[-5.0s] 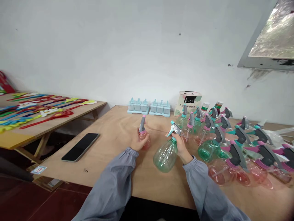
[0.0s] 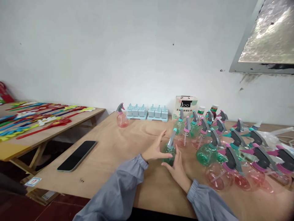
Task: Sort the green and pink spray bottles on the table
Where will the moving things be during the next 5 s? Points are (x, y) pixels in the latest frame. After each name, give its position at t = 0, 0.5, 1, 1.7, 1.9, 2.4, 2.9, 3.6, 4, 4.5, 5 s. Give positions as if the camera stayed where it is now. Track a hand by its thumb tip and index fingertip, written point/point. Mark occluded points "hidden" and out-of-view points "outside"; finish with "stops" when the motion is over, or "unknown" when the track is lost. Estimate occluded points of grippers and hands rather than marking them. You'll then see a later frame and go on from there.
green spray bottle: (170, 151) (160, 154) (161, 155) (161, 158) (161, 157) (162, 157) (160, 157) (110, 138) (111, 135) (111, 130) (114, 125)
pink spray bottle: (186, 135) (186, 135) (186, 135) (186, 137) (185, 136) (186, 136) (186, 137) (183, 139) (183, 139) (182, 139) (180, 142)
left hand: (170, 154)/(166, 131) (162, 142)/(166, 132) (163, 144)/(168, 136) (165, 146)/(166, 142) (164, 146)/(165, 142) (165, 145)/(166, 140) (166, 144)/(166, 141) (113, 127)/(112, 125) (112, 127)/(109, 126) (115, 132)/(104, 129) (118, 124)/(104, 122)
right hand: (163, 161)/(176, 145) (182, 148)/(185, 141) (185, 144)/(191, 138) (180, 143)/(191, 136) (179, 143)/(191, 136) (180, 143)/(191, 136) (180, 143)/(191, 137) (177, 144)/(187, 137) (176, 144)/(187, 137) (176, 145)/(186, 139) (174, 147)/(185, 144)

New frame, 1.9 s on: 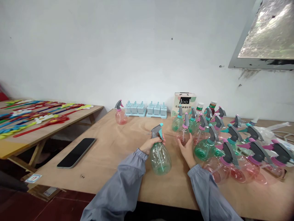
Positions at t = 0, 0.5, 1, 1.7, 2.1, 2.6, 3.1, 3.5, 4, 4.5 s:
green spray bottle: (160, 153) (161, 153) (159, 153) (109, 135) (109, 132) (110, 127) (112, 122) stops
pink spray bottle: (184, 133) (184, 133) (184, 133) (181, 135) (181, 135) (181, 136) (179, 138) (163, 143) (151, 144) (151, 151)
green spray bottle: (178, 122) (178, 122) (178, 122) (178, 122) (178, 122) (178, 122) (178, 122) (178, 122) (179, 122) (176, 130)
left hand: (163, 142)/(164, 138) (164, 141)/(165, 137) (165, 140)/(165, 137) (112, 124)/(111, 122) (110, 124)/(108, 123) (114, 129)/(102, 126) (117, 122)/(102, 119) (162, 141)/(156, 125) (157, 134)/(152, 122) (152, 137)/(160, 129)
right hand: (178, 139)/(190, 132) (179, 139)/(190, 133) (179, 139)/(190, 133) (175, 140)/(186, 133) (175, 140)/(186, 133) (175, 141)/(185, 135) (173, 143)/(184, 140) (156, 152)/(169, 146) (173, 124)/(180, 122) (172, 128)/(179, 125)

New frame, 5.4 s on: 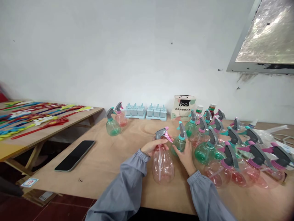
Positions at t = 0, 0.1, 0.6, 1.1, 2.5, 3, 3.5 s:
pink spray bottle: (163, 160) (163, 159) (163, 155) (162, 154) (155, 153) (122, 144) (102, 137)
left hand: (169, 140)/(172, 137) (170, 142)/(172, 138) (167, 144)/(170, 136) (162, 141)/(163, 137) (156, 140)/(159, 136) (123, 130)/(123, 127) (107, 124)/(101, 121)

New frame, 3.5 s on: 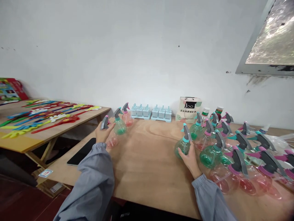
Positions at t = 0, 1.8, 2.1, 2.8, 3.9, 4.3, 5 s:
green spray bottle: (184, 145) (164, 151) (164, 154) (165, 156) (157, 146) (141, 134) (95, 152)
pink spray bottle: (228, 176) (228, 178) (210, 164) (185, 146) stops
left hand: (114, 123)/(109, 121) (169, 141)/(168, 133) (165, 138)/(167, 132) (170, 139)/(169, 139) (163, 132)/(160, 130) (146, 124)/(141, 127) (98, 137)/(94, 137)
right hand: (179, 147)/(187, 139) (224, 179)/(242, 172) unknown

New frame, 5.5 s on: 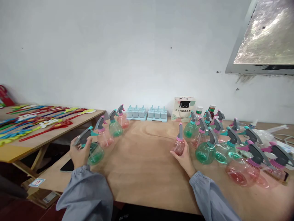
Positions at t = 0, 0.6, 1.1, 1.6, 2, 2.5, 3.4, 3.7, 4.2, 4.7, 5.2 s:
pink spray bottle: (180, 144) (169, 147) (162, 150) (159, 152) (159, 152) (159, 152) (138, 142) (138, 141) (137, 133) (136, 125) (135, 118)
green spray bottle: (206, 150) (206, 150) (206, 150) (206, 150) (203, 149) (188, 148) (180, 147) (180, 147) (179, 147) (177, 147) (164, 150)
left hand: (93, 137)/(89, 136) (170, 151)/(167, 131) (163, 142)/(165, 131) (160, 139)/(163, 135) (161, 138)/(162, 136) (159, 138)/(161, 136) (145, 134)/(142, 126) (142, 139)/(134, 126) unknown
right hand: (171, 151)/(182, 139) (166, 159)/(172, 141) (181, 157)/(186, 142) (213, 149)/(223, 145) (204, 148)/(213, 146) (186, 150)/(194, 144) (178, 150)/(186, 142) (178, 150)/(185, 142) (178, 150)/(185, 142) (176, 152)/(181, 142) (162, 157)/(170, 141)

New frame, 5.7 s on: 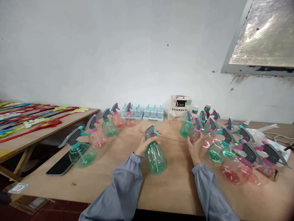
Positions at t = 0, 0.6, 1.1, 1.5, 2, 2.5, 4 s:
green spray bottle: (155, 155) (155, 158) (156, 154) (155, 155) (144, 147) (125, 136) (124, 125)
pink spray bottle: (195, 135) (183, 139) (181, 140) (181, 140) (181, 140) (181, 140) (163, 144)
left hand: (157, 137)/(158, 131) (157, 140)/(158, 137) (156, 138)/(154, 136) (157, 140)/(155, 136) (148, 135)/(147, 129) (126, 129)/(124, 129) unknown
right hand: (189, 136)/(201, 131) (176, 141)/(186, 133) (175, 143)/(184, 134) (175, 143)/(184, 134) (175, 143)/(184, 134) (176, 143)/(185, 134) (161, 153)/(167, 139)

